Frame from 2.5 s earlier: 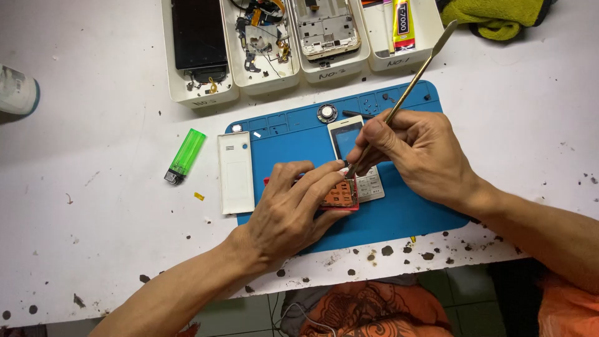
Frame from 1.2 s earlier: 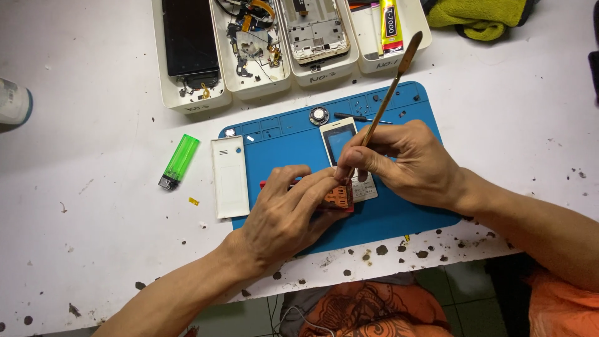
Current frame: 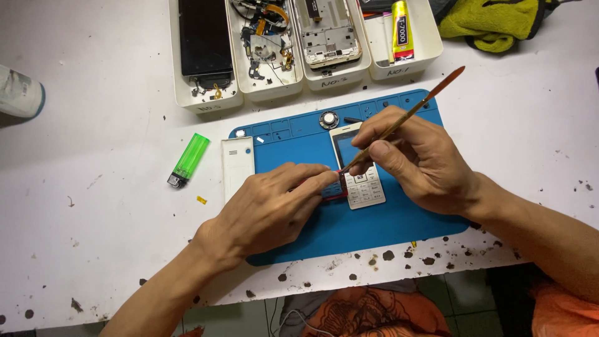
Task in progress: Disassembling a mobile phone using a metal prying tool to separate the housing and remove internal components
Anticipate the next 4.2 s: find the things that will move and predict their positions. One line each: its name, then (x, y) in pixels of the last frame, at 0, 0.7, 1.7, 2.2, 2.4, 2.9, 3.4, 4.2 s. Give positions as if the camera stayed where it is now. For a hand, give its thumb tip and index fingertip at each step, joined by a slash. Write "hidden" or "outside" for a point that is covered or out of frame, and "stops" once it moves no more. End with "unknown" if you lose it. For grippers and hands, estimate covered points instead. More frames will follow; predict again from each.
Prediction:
gold metal prying tool: (401, 122) (372, 131) (382, 125) (380, 119) (375, 113) (375, 109) (368, 102) (378, 117)
red phone with exposed circuit board: (323, 188) (322, 182) (323, 195) (322, 192) (321, 191) (321, 191) (321, 190) (308, 194)
small black screwdriver: (353, 120) (353, 120) (360, 118) (405, 134) (367, 168) (344, 172) (340, 170) (335, 168)
left hand: (317, 191)/(333, 175) (293, 195)/(346, 172) (308, 194)/(347, 172) (306, 192)/(346, 169) (309, 197)/(345, 165) (307, 196)/(344, 164) (302, 201)/(341, 162) (313, 214)/(316, 170)
right hand: (373, 148)/(355, 143) (363, 154)/(347, 137) (370, 127)/(356, 98) (417, 124)/(415, 101) (387, 167)/(390, 160) (353, 178)/(356, 171) (355, 175)/(343, 158) (348, 158)/(340, 150)

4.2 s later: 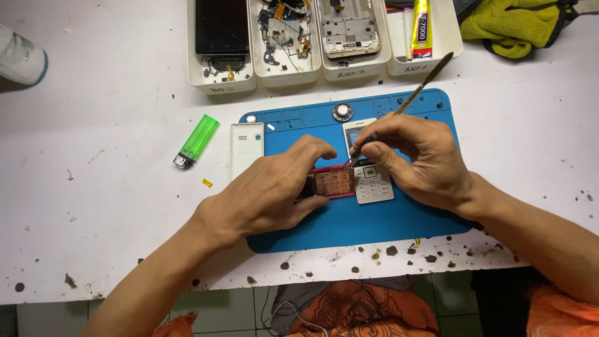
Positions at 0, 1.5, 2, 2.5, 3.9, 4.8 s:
gold metal prying tool: (401, 110) (395, 105) (398, 110) (409, 127) (429, 157) (433, 163)
small black screwdriver: (355, 157) (364, 154) (363, 144) (360, 154) (383, 171) (384, 174)
left hand: (323, 204)/(331, 160) (328, 204)/(329, 170) (326, 204)/(330, 172) (328, 194)/(327, 176) (325, 194)/(332, 177) (322, 197)/(337, 177)
right hand: (366, 149)/(358, 141) (366, 143)/(360, 137) (362, 150)/(366, 119) (355, 156)/(478, 64) (375, 177)/(385, 158) (385, 177)/(403, 163)

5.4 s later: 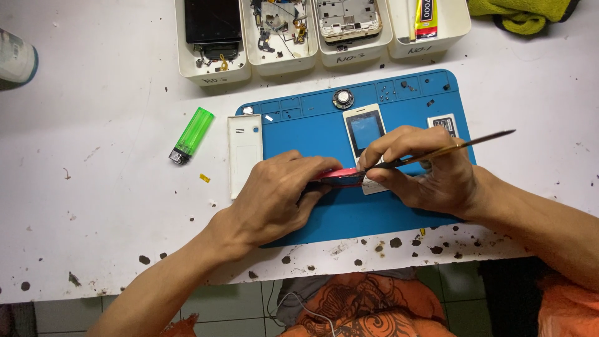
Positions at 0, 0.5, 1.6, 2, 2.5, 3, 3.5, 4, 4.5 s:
gold metal prying tool: (437, 152) (438, 172) (441, 172) (442, 165) (446, 160) (436, 156) (431, 151) (440, 150) (451, 147)
red phone with exposed circuit board: (329, 178) (328, 179) (320, 179) (318, 177) stops
left hand: (321, 190)/(335, 170) (319, 188)/(336, 172) (327, 186)/(344, 158) (324, 184)/(344, 156) (326, 183)/(343, 169) (333, 175)/(343, 165) stops
right hand: (372, 177)/(390, 154) (366, 188)/(386, 171) (366, 184)/(375, 180) (361, 183)/(372, 173) (365, 184)/(379, 173) (356, 180)/(361, 173) (354, 190)/(358, 169) (361, 189)/(364, 171) (369, 175)/(373, 161)

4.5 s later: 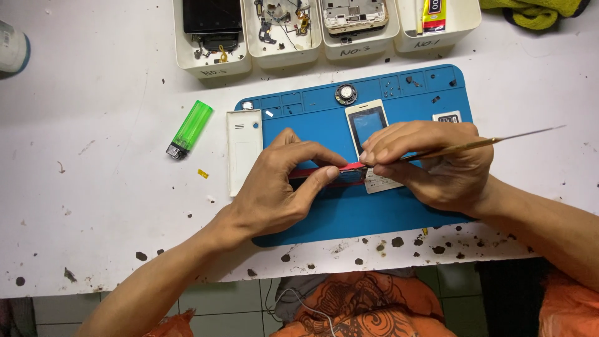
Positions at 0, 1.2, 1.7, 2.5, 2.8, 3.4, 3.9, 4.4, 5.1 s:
gold metal prying tool: (461, 147) (462, 168) (455, 172) (446, 197) (447, 188) (471, 127) (493, 93) (497, 103) (505, 96)
red phone with exposed circuit board: (318, 173) (317, 161) (317, 162) (316, 163) (314, 164) (322, 160) (318, 163) (318, 163) (322, 166)
small black screwdriver: hidden (405, 161) (401, 163) hidden hidden (336, 137) (314, 115) (311, 115) (338, 123)
left hand: (336, 171)/(346, 167) (329, 161)/(336, 153) (328, 162)/(334, 152) (328, 162)/(334, 154) (327, 162)/(333, 155) (320, 157)/(332, 133) (312, 149)/(321, 132) (310, 148)/(320, 132) (338, 191)/(325, 136)
right hand: (373, 173)/(378, 159) (375, 176)/(381, 160) (378, 175)/(379, 165) (356, 190)/(355, 173) (349, 183)/(346, 163) (380, 148)/(372, 121) (411, 120)/(401, 112) (414, 131)/(401, 121) (420, 125)/(406, 116)

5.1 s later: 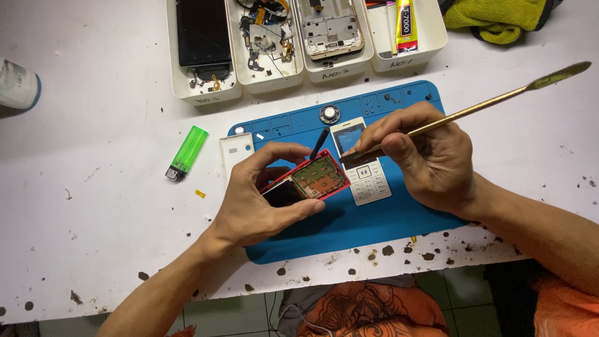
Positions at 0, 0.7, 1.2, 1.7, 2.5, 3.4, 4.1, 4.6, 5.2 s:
gold metal prying tool: (461, 114) (465, 131) (439, 112) (412, 105) (473, 165) (461, 156) (447, 161) (445, 156) (447, 154)
small black screwdriver: (319, 143) (324, 146) (326, 150) (326, 149) (293, 151) (282, 145) (282, 145) (282, 146) (277, 144)
left hand: (323, 206)/(309, 155) (324, 212)/(315, 164) (321, 213)/(316, 163) (323, 211)/(315, 158) (321, 192)/(297, 154) (326, 192)/(306, 152) (326, 192)/(306, 158) (325, 194)/(307, 158) (323, 196)/(309, 167)
right hand: (389, 143)/(379, 134) (381, 157)/(368, 147) (377, 143)/(366, 138) (373, 129)/(360, 134) (386, 182)/(375, 170) (371, 167)/(361, 151) (356, 170)/(353, 154) (359, 171)/(352, 154) (366, 170)/(352, 162)

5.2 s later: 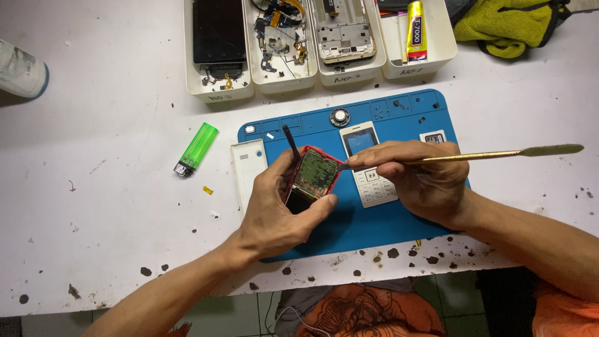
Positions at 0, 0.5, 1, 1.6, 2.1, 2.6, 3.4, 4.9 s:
gold metal prying tool: (461, 157) (453, 148) (451, 140) (465, 110) (476, 93) (441, 94) (445, 158) (427, 233)
small black screwdriver: (291, 142) (291, 141) (290, 139) (310, 145) (337, 138) (345, 144) (343, 146) (340, 145)
left hand: (335, 195)/(322, 167) (335, 197)/(326, 166) (334, 195)/(325, 159) (330, 200)/(311, 156) (328, 198)/(326, 141) (327, 193)/(331, 173) (326, 196)/(326, 172) (325, 195)/(325, 170)
right hand: (380, 171)/(366, 162) (384, 164)/(368, 157) (382, 157)/(366, 151) (403, 135)/(383, 135) (413, 128)/(396, 128) (392, 127)/(383, 140) (365, 188)/(364, 173) (359, 223)/(346, 205)

